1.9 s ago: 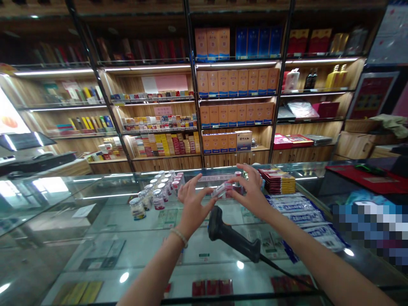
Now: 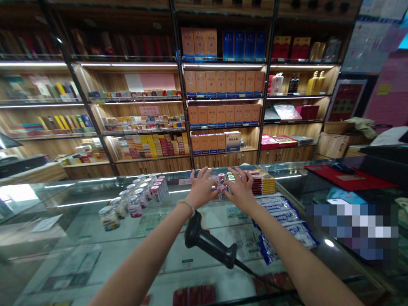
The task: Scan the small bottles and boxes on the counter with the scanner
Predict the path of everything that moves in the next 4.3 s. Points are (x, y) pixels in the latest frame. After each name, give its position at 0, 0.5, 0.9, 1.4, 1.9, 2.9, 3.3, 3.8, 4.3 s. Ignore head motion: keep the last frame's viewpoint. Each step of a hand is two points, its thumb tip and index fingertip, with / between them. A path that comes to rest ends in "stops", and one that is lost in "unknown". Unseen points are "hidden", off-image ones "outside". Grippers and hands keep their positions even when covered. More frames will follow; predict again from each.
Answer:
left hand: (220, 191)/(218, 189) (221, 188)/(219, 188) (220, 185)/(219, 184) (221, 181)/(219, 182) (220, 180)/(219, 180) (219, 184)/(217, 167) (213, 182)/(211, 167) (195, 190)/(194, 177) (180, 194)/(179, 182)
right hand: (225, 189)/(224, 185) (225, 188)/(224, 184) (226, 189)/(223, 182) (225, 189)/(224, 180) (225, 189)/(224, 180) (224, 191)/(224, 176) (224, 189)/(222, 177) (216, 197)/(213, 184) (210, 205)/(206, 192)

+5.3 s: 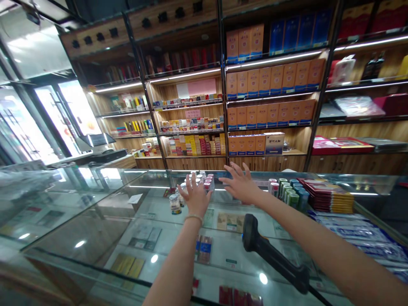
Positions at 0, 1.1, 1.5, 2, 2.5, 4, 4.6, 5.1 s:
black handheld barcode scanner: (271, 254) (271, 254) (271, 254) (271, 254) (271, 254) (271, 254) (260, 240) (259, 237)
small pink and white gum box: hidden (210, 185) (233, 184) (254, 197) (255, 194) (250, 190) stops
left hand: (210, 190)/(205, 183) (212, 186)/(209, 185) (233, 186)/(228, 183) (255, 200)/(251, 193) (256, 202)/(247, 183) (241, 194)/(240, 189) stops
right hand: (225, 188)/(220, 180) (221, 186)/(212, 183) (241, 185)/(236, 181) (258, 197)/(261, 194) (269, 197)/(267, 193) (252, 251)/(262, 220) (260, 248)/(261, 229) (264, 247)/(261, 231)

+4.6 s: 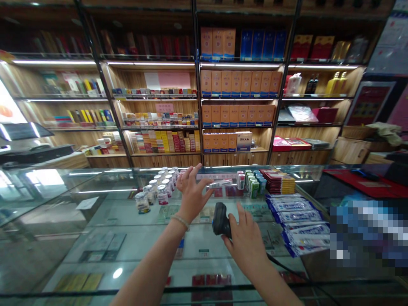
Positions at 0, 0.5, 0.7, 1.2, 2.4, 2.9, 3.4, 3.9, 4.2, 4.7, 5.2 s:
black handheld barcode scanner: (228, 227) (227, 224) (227, 222) (234, 224) (226, 225) (223, 231) (223, 234) (231, 238) stops
left hand: (212, 188)/(211, 184) (212, 187)/(210, 183) (210, 186)/(208, 182) (209, 186)/(206, 182) (207, 184)/(205, 180) (208, 184)/(206, 180) (208, 185)/(205, 180) (210, 185)/(208, 181) (212, 185)/(210, 181) (213, 186)/(211, 182) (222, 193)/(220, 188)
right hand: (228, 234)/(229, 218) (231, 232)/(229, 218) (230, 231)/(229, 212) (236, 236)/(233, 218) (233, 232)/(229, 218) (229, 238)/(226, 228) (223, 242)/(225, 224) (232, 214)/(232, 189) (234, 185)/(232, 174) (231, 179)/(230, 175) (229, 184)/(228, 180)

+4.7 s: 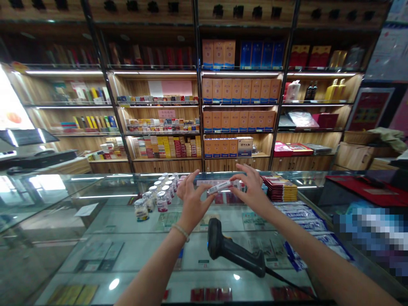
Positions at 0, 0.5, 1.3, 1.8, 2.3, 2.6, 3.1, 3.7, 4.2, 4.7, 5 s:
small pink and white gum box: (219, 187) (225, 192) (232, 199) (242, 193) stops
left hand: (213, 193)/(212, 188) (222, 200)/(221, 195) (229, 199)/(227, 196) (240, 192)/(238, 190) (243, 192)/(241, 192) (242, 192)/(240, 191) (242, 191)/(240, 187) (242, 186)/(240, 184) (243, 184)/(240, 183) (240, 187)/(239, 173) (240, 190)/(238, 169)
right hand: (231, 186)/(231, 182) (229, 192)/(228, 187) (235, 197)/(236, 193) (245, 189)/(245, 187) (248, 192)/(247, 188) (248, 192)/(247, 188) (248, 194)/(246, 187) (247, 189)/(247, 183) (248, 190)/(247, 182) (247, 190)/(246, 180) (245, 191)/(244, 176)

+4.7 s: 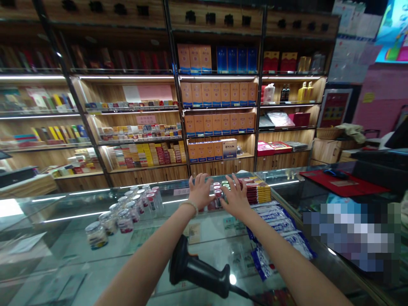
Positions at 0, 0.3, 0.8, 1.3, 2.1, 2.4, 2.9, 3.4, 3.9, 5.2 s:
small pink and white gum box: (152, 202) (152, 202) (152, 202) (152, 202) (152, 202) (152, 202) (152, 202) (152, 202) (152, 205) (182, 207)
left hand: (215, 195)/(213, 181) (214, 199)/(212, 177) (203, 196)/(199, 179) (177, 196)/(175, 183) (145, 206)/(141, 196) (141, 213)/(143, 198) (143, 214)/(146, 197) (143, 213)/(148, 203) (139, 213)/(147, 208) (171, 215)/(170, 210)
right hand: (221, 199)/(220, 188) (219, 200)/(218, 184) (214, 196)/(212, 185) (201, 200)/(199, 188) (166, 207)/(164, 196) (161, 205)/(158, 195) (157, 210)/(152, 197) (156, 208)/(154, 199) (154, 207)/(153, 200) (187, 207)/(189, 201)

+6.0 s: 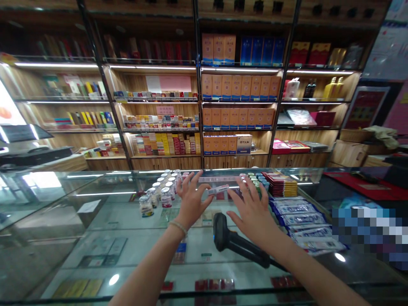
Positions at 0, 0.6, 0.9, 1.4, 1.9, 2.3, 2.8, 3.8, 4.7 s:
black handheld barcode scanner: (238, 243) (238, 243) (228, 239) (231, 231) (232, 228) (229, 225) (229, 226) (220, 240) (230, 249)
small pink and white gum box: (219, 190) (218, 190) (219, 191) (216, 189) (210, 185) (208, 185) (208, 185) (208, 185) (213, 184)
left hand: (211, 194)/(209, 191) (211, 195)/(209, 191) (211, 195)/(209, 191) (208, 193)/(207, 190) (204, 190)/(201, 186) (203, 189)/(201, 186) (203, 188)/(200, 186) (202, 188)/(200, 186) (206, 190)/(203, 186)
right hand: (227, 211)/(227, 192) (225, 251)/(230, 227) (227, 245)/(230, 233) (236, 240)/(233, 225) (238, 243)/(231, 220) (235, 239)/(231, 225) (235, 237)/(230, 217) (218, 247)/(221, 228) (230, 200)/(229, 184)

